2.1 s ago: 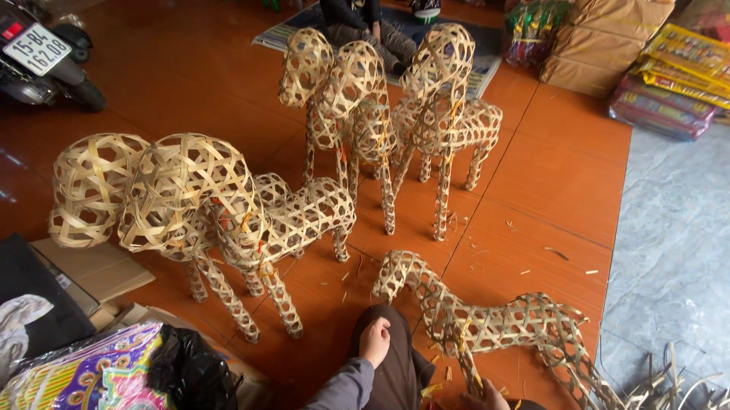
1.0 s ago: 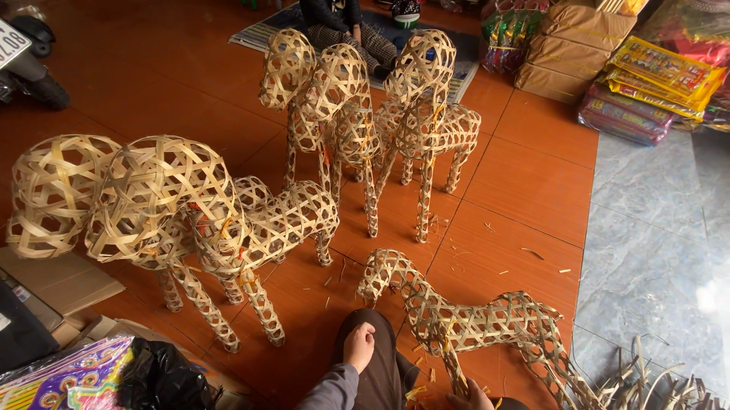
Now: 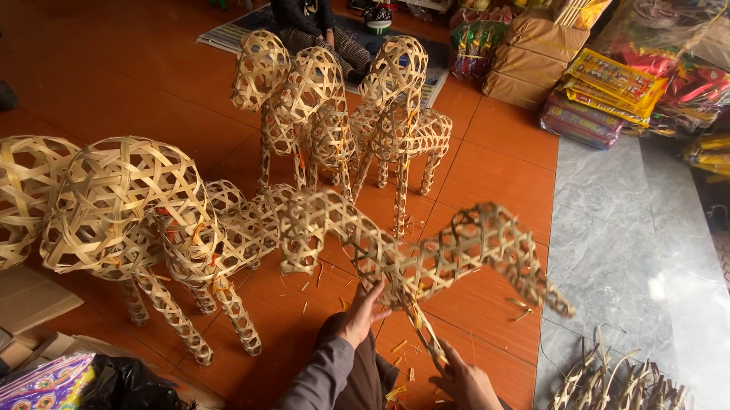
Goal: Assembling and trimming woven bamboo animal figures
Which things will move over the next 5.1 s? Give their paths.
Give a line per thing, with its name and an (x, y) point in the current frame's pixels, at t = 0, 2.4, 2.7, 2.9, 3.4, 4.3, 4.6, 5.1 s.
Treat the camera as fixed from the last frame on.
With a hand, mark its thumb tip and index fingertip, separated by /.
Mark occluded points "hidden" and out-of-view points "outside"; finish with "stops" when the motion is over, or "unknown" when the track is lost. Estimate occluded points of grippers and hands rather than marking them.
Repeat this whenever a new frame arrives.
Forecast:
woven bamboo horse figure: (413, 264) (445, 274) (454, 276) (457, 271) (453, 259) (476, 262) stops
yellow tying strip: hidden hidden hidden hidden (446, 302) (457, 292) (461, 295) (465, 298)
left hand: (379, 283)/(377, 277) (414, 302)/(406, 279) (423, 298)/(407, 264) (428, 294)/(418, 273) (430, 288)/(411, 267) (459, 271)/(445, 273) (464, 271)/(459, 272) (460, 280)/(469, 268)

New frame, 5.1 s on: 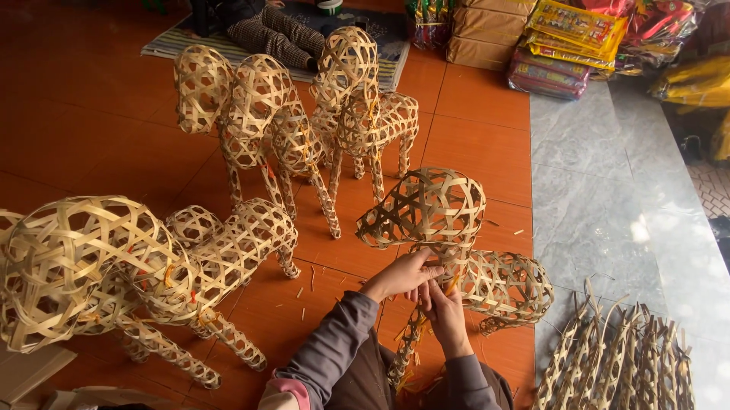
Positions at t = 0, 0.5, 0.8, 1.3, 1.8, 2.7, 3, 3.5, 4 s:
woven bamboo horse figure: (454, 253) (459, 255) (461, 260) (462, 257) (461, 255) (461, 257) (464, 261) (466, 261) (457, 257)
yellow tying strip: (452, 285) (453, 282) (457, 289) (460, 287) (441, 306) (422, 312) stops
left hand: (442, 272)/(450, 256) (443, 267)/(458, 258) (446, 271)/(458, 265) (445, 271)/(458, 264) (447, 274)/(457, 266) (448, 275)/(456, 266) (448, 275)/(456, 271) (450, 278)/(458, 269) (443, 273)/(451, 263)
right hand: (430, 280)/(429, 289) (432, 279)/(431, 292) (433, 284)/(430, 296) (449, 282)/(433, 290) unknown

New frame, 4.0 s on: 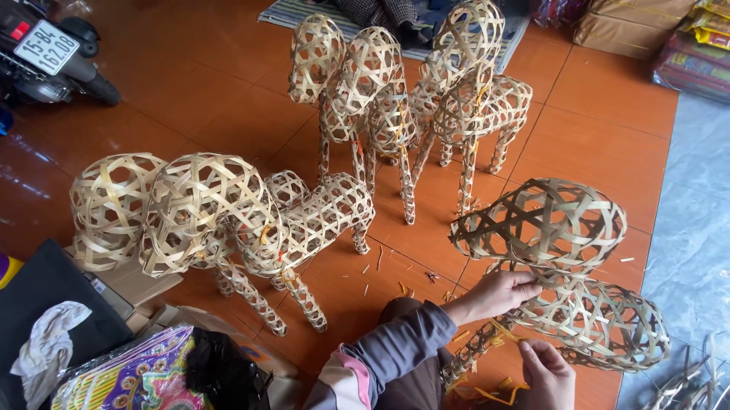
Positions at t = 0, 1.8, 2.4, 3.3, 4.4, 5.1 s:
yellow tying strip: (504, 331) (526, 324) (561, 309) (556, 315) (545, 287) (541, 293)

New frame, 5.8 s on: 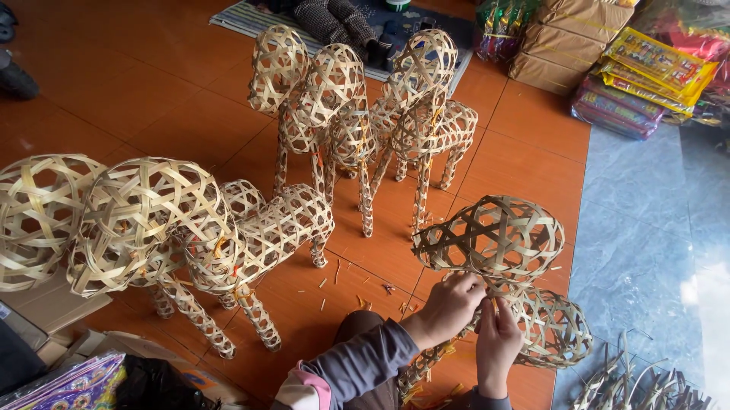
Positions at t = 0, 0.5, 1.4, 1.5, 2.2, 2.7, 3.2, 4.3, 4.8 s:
woven bamboo horse figure: (508, 285) (509, 288) (506, 284) (507, 286) (506, 287) (488, 276) (499, 295) (488, 285) (496, 283)
yellow tying strip: (494, 304) (495, 304) (501, 315) (502, 316) (486, 326) (472, 339) (459, 352) (483, 324) (644, 348)
left hand: (478, 294)/(478, 292) (485, 314)/(480, 313) (493, 316)/(497, 308) (494, 315)/(497, 309) (479, 311)/(481, 315) (491, 303)/(499, 304) (460, 316)/(473, 312) (481, 317)/(486, 318) (483, 321)/(488, 322)
right hand: (487, 302)/(484, 299) (489, 306)/(496, 314) (484, 319)/(484, 326) (488, 323)/(486, 321) (493, 326)/(490, 327) (495, 313)/(496, 292) (515, 321)/(512, 331) (481, 326)/(485, 328) (495, 325)/(509, 299)

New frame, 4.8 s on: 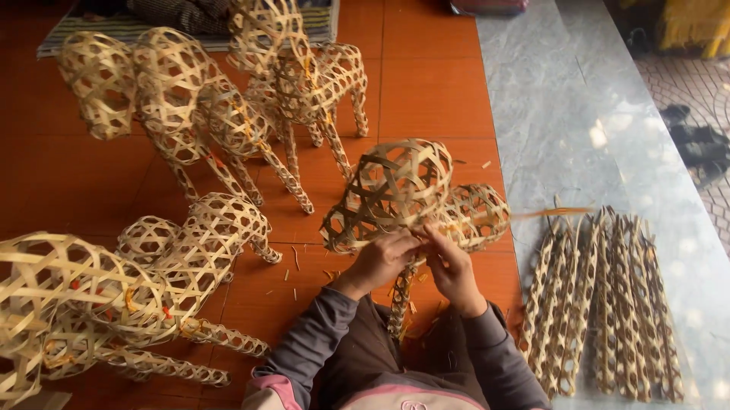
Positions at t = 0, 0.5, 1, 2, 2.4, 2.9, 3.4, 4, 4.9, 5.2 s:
woven bamboo horse figure: (415, 212) (410, 212) (411, 217) (415, 212) (410, 214) (422, 211) (435, 223) (411, 208) stops
red-handled scissors: hidden hidden hidden hidden outside outside outside (535, 343) (460, 320) (445, 265)
yellow tying strip: (547, 213) (413, 230) (409, 239) (430, 262) (426, 272) (422, 286) (421, 282) (398, 263) (398, 235) (392, 235)
left hand: (419, 250)/(423, 250) (415, 237)/(416, 234) (406, 241)/(407, 240) (415, 251)/(407, 257) (410, 248)/(408, 247) (409, 237)/(399, 240) (413, 236)/(398, 238) (400, 236)/(397, 239) (397, 243)/(395, 240) (398, 247)/(400, 251)
right hand: (428, 250)/(429, 222) (419, 243)/(417, 239) (417, 244)/(413, 240) (438, 236)/(446, 241) (388, 310)/(390, 312) outside outside (510, 357)/(509, 354) (452, 342)/(446, 330) (447, 286)/(437, 285)

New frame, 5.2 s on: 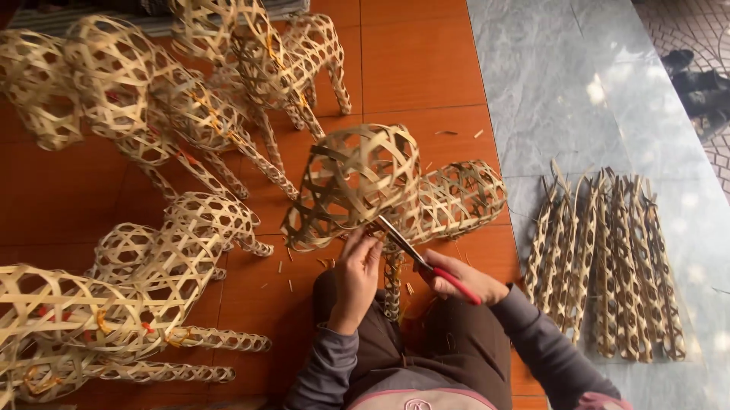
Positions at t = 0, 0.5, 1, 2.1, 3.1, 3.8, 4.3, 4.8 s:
woven bamboo horse figure: (394, 199) (405, 199) (399, 189) (408, 192) (409, 190) (405, 190) (409, 192) (401, 196)
red-handled scissors: (424, 265) (479, 296) (512, 399) hidden hidden hidden hidden hidden
yellow tying strip: (372, 231) (383, 235) (397, 276) (430, 230) (407, 222) (399, 225) (409, 223) (405, 226)
left hand: (379, 244)/(382, 247) (390, 245)/(389, 248) (406, 262)/(403, 260) (392, 243)/(393, 237) (387, 239)/(401, 228) (394, 235)/(398, 220) (392, 242)/(396, 242) (388, 250)/(391, 254)
right hand: (431, 284)/(422, 281) (470, 314)/(478, 291) (515, 367)/(516, 364) (443, 242)/(441, 243) (413, 222)/(416, 230) (407, 224)/(403, 233) (417, 227)/(420, 218) (419, 225)/(415, 222)

